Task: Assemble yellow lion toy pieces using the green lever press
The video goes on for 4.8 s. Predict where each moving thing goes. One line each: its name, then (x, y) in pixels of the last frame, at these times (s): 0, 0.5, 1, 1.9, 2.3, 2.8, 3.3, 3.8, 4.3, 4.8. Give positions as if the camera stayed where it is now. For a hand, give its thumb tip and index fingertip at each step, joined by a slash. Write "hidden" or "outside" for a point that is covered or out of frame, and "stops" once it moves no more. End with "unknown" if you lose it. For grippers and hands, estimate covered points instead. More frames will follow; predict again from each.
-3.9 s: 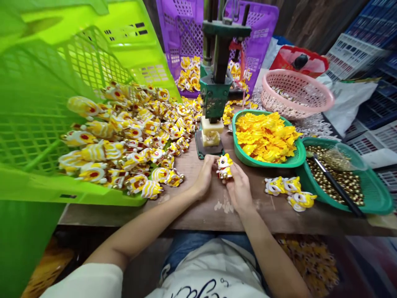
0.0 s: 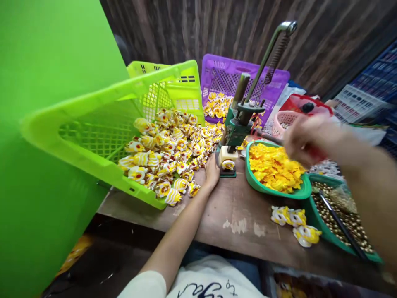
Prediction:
yellow and white lion toy head: (228, 166) (228, 166) (226, 165) (238, 210) (258, 220) (256, 213) (258, 204) stops
left hand: (215, 164)/(217, 153) (221, 163)/(219, 158) (225, 169)/(226, 167) unknown

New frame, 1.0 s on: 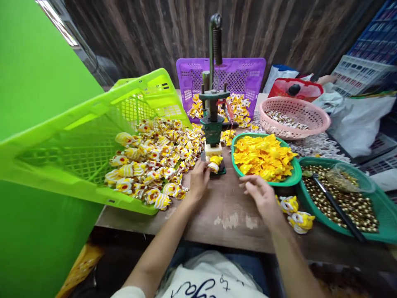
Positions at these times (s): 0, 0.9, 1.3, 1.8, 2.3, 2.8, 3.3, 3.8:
yellow and white lion toy head: (215, 164) (226, 207) (248, 214) (248, 208) (251, 199) stops
right hand: (246, 182)/(241, 180) (229, 231)/(243, 208) (244, 230)/(252, 211) (249, 215)/(257, 203) (246, 202)/(255, 192) (246, 204)/(251, 197) (249, 207)/(249, 200) (248, 207)/(247, 201)

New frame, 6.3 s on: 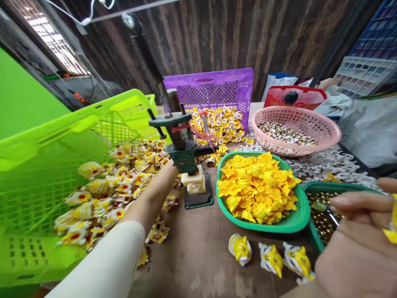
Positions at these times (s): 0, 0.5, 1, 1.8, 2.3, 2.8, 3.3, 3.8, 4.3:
yellow and white lion face piece with red spot: hidden outside (252, 177) (179, 208) (194, 195) (179, 206) (185, 203) (186, 215) (196, 226)
yellow and brown lion shell piece: hidden hidden (163, 143) (159, 182) (182, 188) (172, 184) (178, 183) hidden hidden

